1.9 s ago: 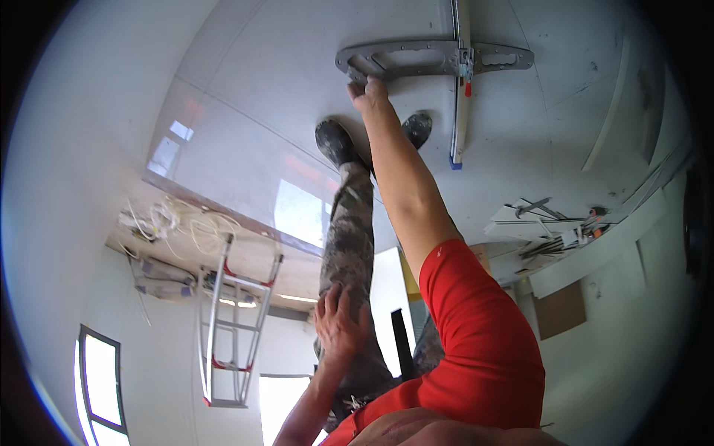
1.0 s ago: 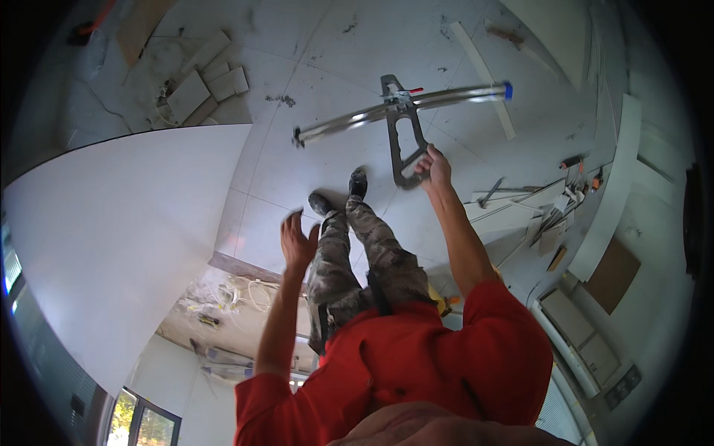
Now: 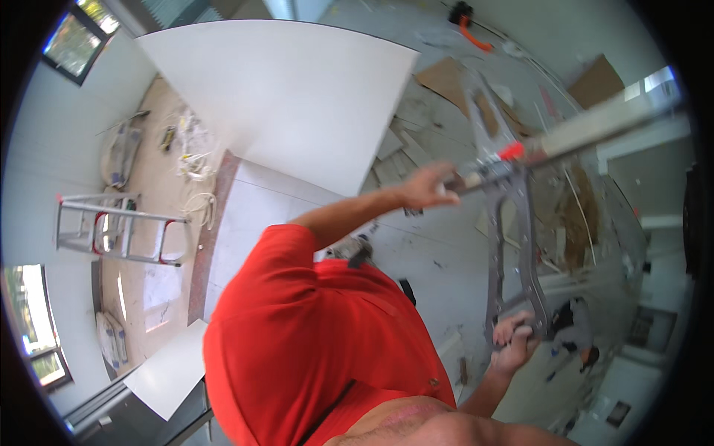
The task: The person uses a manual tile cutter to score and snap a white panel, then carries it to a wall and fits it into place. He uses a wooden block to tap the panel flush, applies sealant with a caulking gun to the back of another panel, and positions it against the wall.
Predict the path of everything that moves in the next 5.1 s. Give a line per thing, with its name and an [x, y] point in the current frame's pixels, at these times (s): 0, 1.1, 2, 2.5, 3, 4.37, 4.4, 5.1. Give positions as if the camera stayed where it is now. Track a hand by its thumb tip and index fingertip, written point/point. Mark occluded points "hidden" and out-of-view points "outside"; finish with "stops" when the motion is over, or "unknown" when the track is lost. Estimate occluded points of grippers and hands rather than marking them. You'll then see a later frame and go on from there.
manual tile cutter with metal rail: [502, 173] [452, 115] [451, 118] [434, 111] [440, 118] [395, 111] [392, 107] [321, 88]
large white panel: [292, 98] [292, 98] [292, 98] [292, 98] [292, 98] [285, 139] [290, 139] [244, 130]
left hand: [457, 200]/[457, 171] [321, 94]/[312, 58] [301, 94]/[298, 81] [277, 93]/[278, 79] [245, 45]/[224, 35] [150, 75]/[150, 82] [153, 73]/[155, 80] [113, 77]/[111, 82]
right hand: [528, 324]/[512, 328] [582, 198]/[562, 189] [575, 198]/[566, 200] [571, 202]/[563, 198] [555, 199]/[559, 198] [515, 168]/[506, 155] [512, 167]/[505, 156] [446, 124]/[442, 115]

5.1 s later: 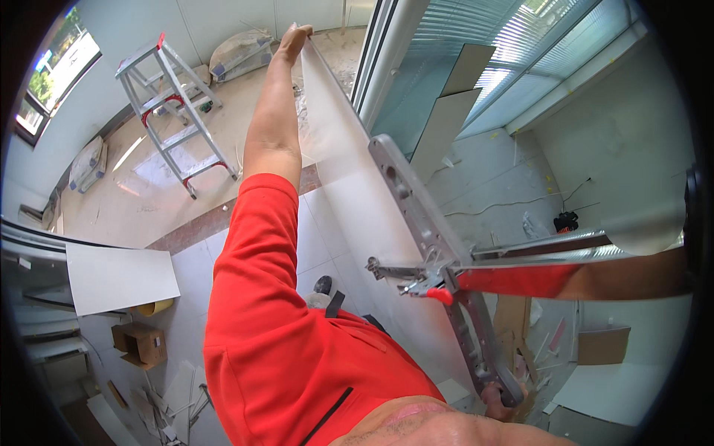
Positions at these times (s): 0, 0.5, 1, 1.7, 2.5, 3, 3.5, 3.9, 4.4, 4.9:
manual tile cutter with metal rail: [452, 279] [417, 199] [346, 38] [330, 40] outside hidden outside [362, 423] [362, 376] [375, 366]
large white panel: [357, 201] [361, 185] [384, 193] [377, 178] [370, 154] [466, 289] [427, 265] [449, 283] [427, 229] [411, 192]
left hand: [311, 30]/[303, 28] [297, 18]/[310, 27] [298, 22]/[317, 28] [458, 276]/[459, 269] [466, 287]/[476, 285] [447, 218]/[454, 207] [487, 196]/[489, 179] [485, 201]/[487, 188] [476, 151]/[490, 118] [493, 130]/[508, 97]
right hand: [489, 389]/[493, 380] [480, 344]/[481, 342] [439, 157]/[442, 166] [437, 152]/[443, 142] outside/[341, 21] [386, 365]/[376, 342] outside [347, 429]/[351, 432] [345, 377]/[345, 379] [345, 350]/[349, 345]

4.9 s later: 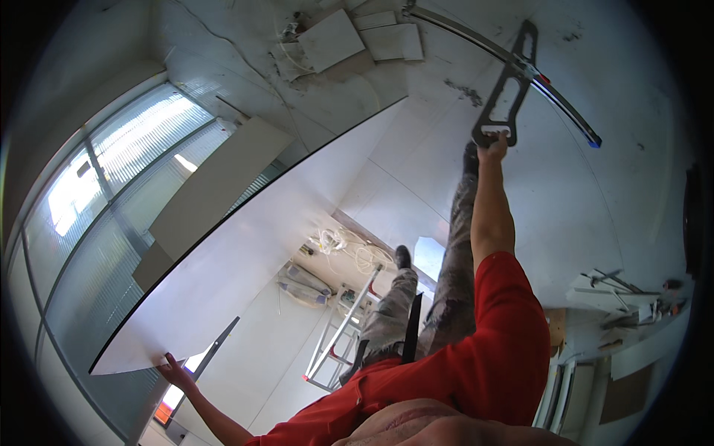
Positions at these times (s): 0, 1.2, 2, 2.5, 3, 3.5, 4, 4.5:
manual tile cutter with metal rail: [520, 67] [464, 110] stops
large white panel: [240, 240] [284, 147] [269, 192] [262, 173] [270, 239] [275, 216] stops
narrow white panel offcut: hidden hidden hidden hidden [215, 325] [231, 333] [256, 332] [332, 384]
left hand: [163, 351]/[152, 352] [181, 337]/[179, 336] [196, 346]/[199, 343] [201, 345]/[201, 345] [214, 352]/[215, 354] [227, 382]/[229, 386] [290, 380]/[293, 384] [366, 417]/[367, 417]
right hand: [507, 131]/[496, 128] [222, 123]/[242, 72] [201, 222]/[202, 199] [245, 292]/[246, 285] [213, 322]/[218, 321] [226, 311]/[233, 309] [191, 305]/[198, 302] [305, 372]/[307, 371]

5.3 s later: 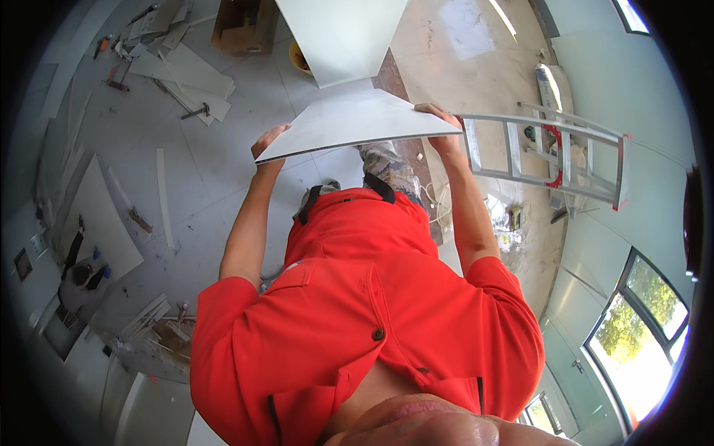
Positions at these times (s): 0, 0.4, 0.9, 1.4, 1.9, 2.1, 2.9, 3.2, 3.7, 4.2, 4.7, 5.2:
narrow white panel offcut: [357, 120] [349, 70] [340, 29] stops
left hand: [287, 130]/[287, 127] [297, 75]/[291, 79] [286, 50]/[275, 50] [289, 101]/[290, 99] [353, 124]/[345, 120] [337, 135]/[330, 127] [543, 233]/[541, 227] [543, 210]/[540, 202] [562, 225]/[560, 219] [594, 269]/[593, 266] [584, 269]/[580, 266] [580, 290]/[574, 286]
right hand: [424, 116]/[418, 110] [411, 52]/[411, 51] [393, 40]/[402, 40] [396, 212]/[386, 229] [362, 266]/[350, 269] [374, 280]/[365, 281] [510, 285]/[501, 284] [531, 287]/[523, 285] [545, 305]/[539, 303] [592, 306]/[590, 304] [603, 306]/[605, 307] [608, 307]/[609, 306]

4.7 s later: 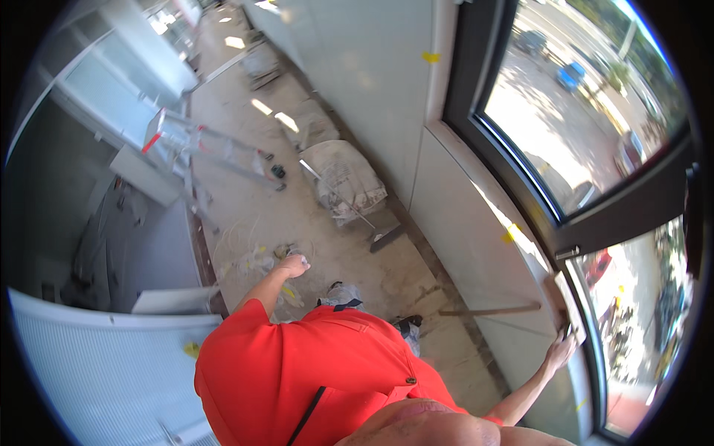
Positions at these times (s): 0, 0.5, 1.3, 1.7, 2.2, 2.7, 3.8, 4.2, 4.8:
large white panel: [176, 301] [176, 301] [176, 301] [176, 301] [178, 316] [160, 336] [164, 337] [157, 332] [152, 323]
wooden block hand plane: [564, 307] [547, 296] [233, 289] [164, 269] [141, 227] [125, 232] [91, 296] [90, 310] [85, 329]
left hand: [309, 266]/[303, 265] [323, 309]/[321, 310] [249, 307]/[253, 296] [190, 278]/[190, 281] [147, 312]/[149, 329] [153, 320]/[150, 330] [141, 331]/[143, 332] [129, 324]/[130, 324] [122, 320]/[122, 321]
right hand: [565, 329]/[577, 327] [554, 324]/[561, 317] [261, 268]/[255, 254] [183, 269]/[186, 281] [147, 220]/[151, 228] [131, 229]/[135, 234] [101, 294]/[103, 294] [99, 308]/[101, 308] [94, 327]/[98, 333]

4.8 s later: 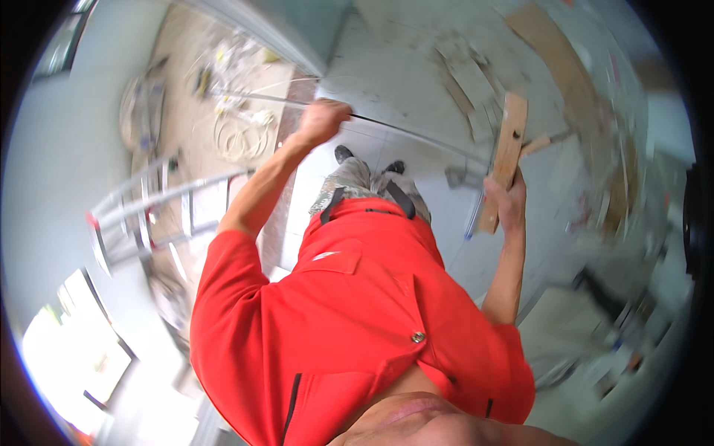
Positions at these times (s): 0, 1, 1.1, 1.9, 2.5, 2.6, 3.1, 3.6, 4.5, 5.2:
large white panel: [357, 118] [367, 115] [365, 115] [391, 136] [371, 128] [371, 123] [342, 120] [301, 112] [367, 131] [351, 122]
wooden block hand plane: [504, 158] [222, 87] [220, 88] [280, 96] [302, 101] [308, 106] [395, 129] [364, 121] [540, 193] [538, 237]
left hand: [344, 116]/[346, 116] [237, 87]/[257, 84] [235, 88]/[256, 84] [244, 87]/[251, 84] [265, 96]/[271, 93] [250, 96]/[254, 89] [231, 96]/[232, 92] [305, 103]/[306, 108] [274, 100]/[276, 104] [345, 128]/[342, 125]
right hand: [488, 179]/[495, 162] [219, 103]/[231, 74] [217, 106]/[229, 75] [304, 118]/[306, 91] [327, 115]/[330, 91] [323, 115]/[326, 91] [419, 150]/[424, 125] [404, 139]/[404, 121] [539, 215]/[550, 198] [543, 230]/[532, 232]

